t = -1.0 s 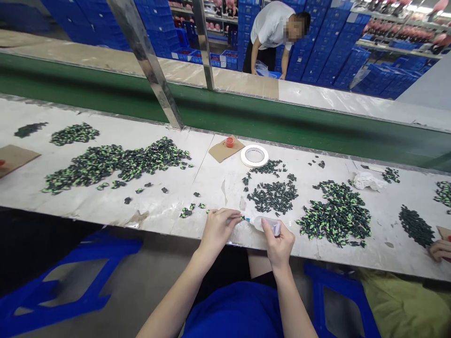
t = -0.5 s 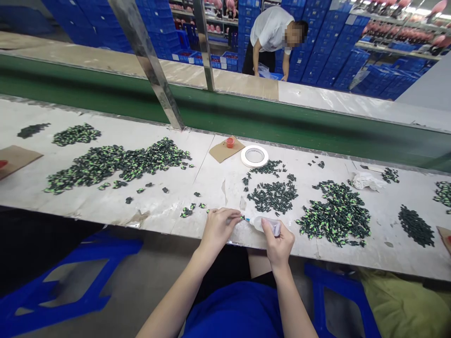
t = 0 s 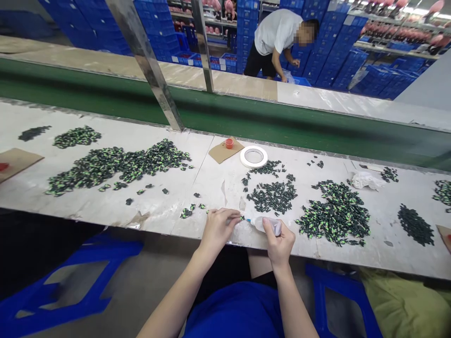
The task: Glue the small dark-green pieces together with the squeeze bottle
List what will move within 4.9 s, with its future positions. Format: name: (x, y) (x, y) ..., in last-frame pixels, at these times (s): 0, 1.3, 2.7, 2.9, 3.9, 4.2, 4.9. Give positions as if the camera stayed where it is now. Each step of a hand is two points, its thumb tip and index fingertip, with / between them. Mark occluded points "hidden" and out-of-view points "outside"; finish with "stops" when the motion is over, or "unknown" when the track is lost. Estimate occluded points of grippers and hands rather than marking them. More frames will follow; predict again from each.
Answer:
white squeeze glue bottle with blue tip: (266, 225) (239, 205) (239, 205) (239, 205) (239, 205) (239, 205) (280, 220)
small black and green piece: (242, 218) (244, 231) (260, 229) (261, 229) hidden hidden hidden
left hand: (239, 218)/(241, 217) (240, 230)/(244, 229) (257, 231)/(264, 229) (259, 232)/(263, 230) (196, 196)/(201, 192) (195, 194)/(205, 192) (242, 225)/(247, 220)
right hand: (265, 219)/(268, 235) (279, 214)/(275, 217) (266, 234)/(261, 235) (266, 236)/(265, 225) (271, 220)/(280, 206) (233, 212)/(238, 200) (279, 220)/(279, 221)

